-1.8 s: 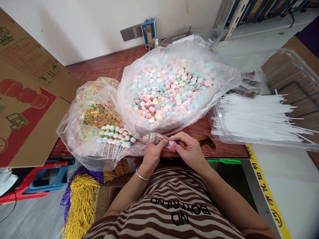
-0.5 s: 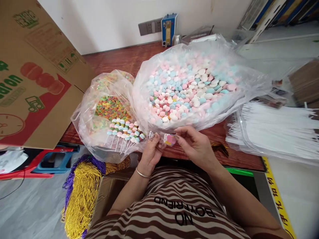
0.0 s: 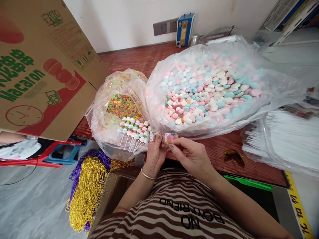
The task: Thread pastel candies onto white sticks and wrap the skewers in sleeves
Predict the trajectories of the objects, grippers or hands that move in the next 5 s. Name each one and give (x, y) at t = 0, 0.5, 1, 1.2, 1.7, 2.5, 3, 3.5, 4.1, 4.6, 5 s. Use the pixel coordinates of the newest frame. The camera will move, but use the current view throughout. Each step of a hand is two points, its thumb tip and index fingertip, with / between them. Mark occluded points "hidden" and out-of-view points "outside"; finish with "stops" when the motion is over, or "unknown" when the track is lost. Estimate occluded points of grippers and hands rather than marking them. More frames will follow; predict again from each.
clear printed candy sleeve: (163, 138) (130, 140) (92, 158) (100, 150) (143, 136) (167, 137) (169, 137) (177, 137) (190, 138) (193, 136) (188, 139)
pastel candy skewer: (122, 125) (122, 125) (121, 125) (117, 125) (173, 141) (193, 146) (193, 145) (196, 146) (194, 145) (195, 141) (188, 141)
left hand: (160, 133)/(161, 137) (124, 138)/(127, 142) (89, 152)/(94, 158) (97, 145)/(101, 152) (142, 130)/(141, 137) (169, 132)/(165, 134) (172, 133)/(168, 133) unknown
right hand: (170, 147)/(168, 147) (161, 146)/(158, 148) (110, 136)/(113, 136) (124, 138)/(127, 145) (194, 153)/(186, 152) (219, 155)/(223, 168) (217, 159)/(218, 166) (217, 160)/(215, 164) (212, 159)/(209, 167) (205, 153)/(201, 158) (204, 160)/(197, 166)

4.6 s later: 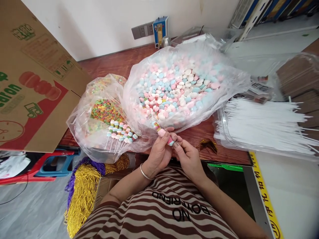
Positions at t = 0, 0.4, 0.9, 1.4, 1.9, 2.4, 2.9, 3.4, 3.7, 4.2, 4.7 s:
clear printed candy sleeve: (160, 131) (157, 134) (158, 132) (160, 126) (173, 122) (179, 120) (174, 124) stops
pastel candy skewer: (165, 135) (159, 136) (159, 133) (161, 127) (173, 122) (179, 121) (174, 125) (175, 125) (171, 127) stops
left hand: (168, 131)/(172, 128) (151, 121)/(157, 119) (160, 116)/(159, 121) (178, 133)/(176, 130) (175, 135)/(172, 135) (179, 142)/(175, 146) (173, 138)/(173, 136) (172, 135)/(173, 133) (180, 137)/(184, 138) (180, 139)/(185, 135) (180, 138)/(182, 135)
right hand: (174, 145)/(172, 150) (173, 151)/(170, 157) (172, 149)/(170, 150) (172, 139)/(171, 147) (176, 140)/(174, 145) (180, 140)/(177, 145) (176, 145)/(176, 153) (179, 142)/(176, 149) (177, 143)/(173, 147) (182, 137)/(181, 145) (176, 138)/(175, 145)

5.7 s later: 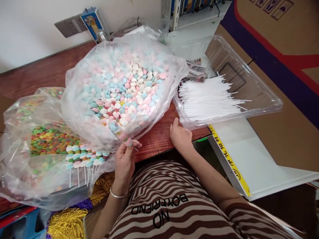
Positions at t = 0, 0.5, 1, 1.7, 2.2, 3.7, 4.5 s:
clear printed candy sleeve: (121, 135) (121, 136) (122, 138) (132, 135) (135, 133) (144, 131) (149, 132)
pastel candy skewer: (122, 136) (122, 137) (122, 139) (132, 136) (135, 134) (145, 132) (149, 133)
gold twist tie: hidden hidden hidden (149, 151) (154, 138) (142, 145) (142, 147)
left hand: (134, 143)/(136, 145) (132, 144)/(134, 146) (132, 147)/(134, 148) (139, 148)/(143, 149) (137, 144)/(141, 146) (142, 144)/(141, 146) (142, 146)/(145, 144)
right hand: (172, 127)/(175, 120) (169, 129)/(169, 128) (165, 123)/(163, 124) (151, 149)/(147, 149) (154, 146)/(155, 148) (142, 145)/(144, 144) (142, 146)/(144, 146)

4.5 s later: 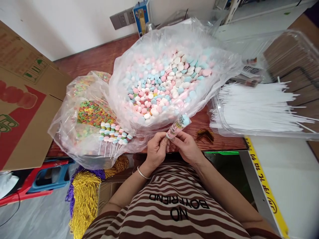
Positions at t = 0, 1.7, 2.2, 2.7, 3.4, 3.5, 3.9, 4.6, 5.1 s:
clear printed candy sleeve: (178, 127) (157, 135) (99, 173) hidden hidden hidden hidden hidden hidden
pastel candy skewer: (177, 127) (158, 137) (99, 175) hidden hidden hidden hidden hidden hidden
gold twist tie: (168, 139) (163, 145) hidden hidden hidden hidden hidden hidden hidden
clear printed candy sleeve: hidden hidden hidden hidden hidden hidden (242, 60) (290, 20) (161, 134)
left hand: (168, 138)/(170, 137) (141, 148)/(177, 163) (114, 168)/(110, 168) unknown
right hand: (169, 137)/(169, 139) (165, 146)/(166, 151) (146, 164)/(144, 163) (242, 88)/(241, 93) (226, 116)/(222, 116) (239, 99)/(236, 101) (243, 69)/(242, 71) (272, 25)/(267, 36) (170, 139)/(172, 134)

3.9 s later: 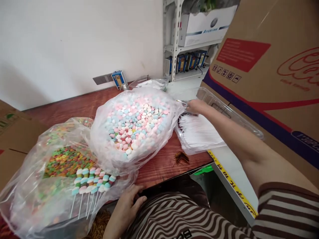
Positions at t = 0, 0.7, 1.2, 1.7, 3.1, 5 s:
clear printed candy sleeve: (185, 104) (194, 89) (141, 166) (136, 174) (140, 173) (125, 176)
left hand: (145, 196)/(147, 189) (150, 194)/(153, 188) (140, 163)/(141, 159) (142, 170)/(139, 169) (136, 167)/(137, 171) (127, 168)/(126, 173)
right hand: (187, 108)/(188, 109) (188, 91)/(189, 95) (149, 169)/(151, 165) (144, 171)/(148, 171) (149, 172)/(146, 166) (136, 181)/(131, 174)

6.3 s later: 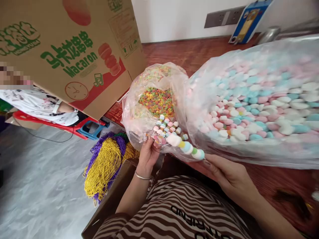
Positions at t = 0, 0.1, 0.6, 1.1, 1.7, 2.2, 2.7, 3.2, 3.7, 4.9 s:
clear printed candy sleeve: (154, 139) (161, 138) (178, 140) (196, 145) (204, 146) (211, 147) (217, 151) (219, 148) (232, 149) (254, 159)
pastel candy skewer: (185, 147) (195, 154) (224, 166) (241, 169) (244, 170) (252, 169) (248, 174) (245, 170) (244, 154) (282, 170)
left hand: (154, 134)/(151, 138) (162, 133)/(158, 137) (186, 137)/(179, 138) (201, 142)/(194, 143) (212, 143)/(204, 144) (218, 145)/(207, 147) (225, 142)/(218, 142) (232, 136)/(226, 136) (259, 153)/(245, 150) (286, 182)/(275, 182)
right hand: (207, 163)/(197, 159) (218, 171)/(205, 164) (254, 189)/(238, 178) (265, 191)/(262, 195) (264, 195)/(259, 199) (266, 195)/(260, 195) (251, 196)/(252, 196) (246, 189)/(238, 195) (239, 174)/(232, 178) (256, 190)/(258, 178)

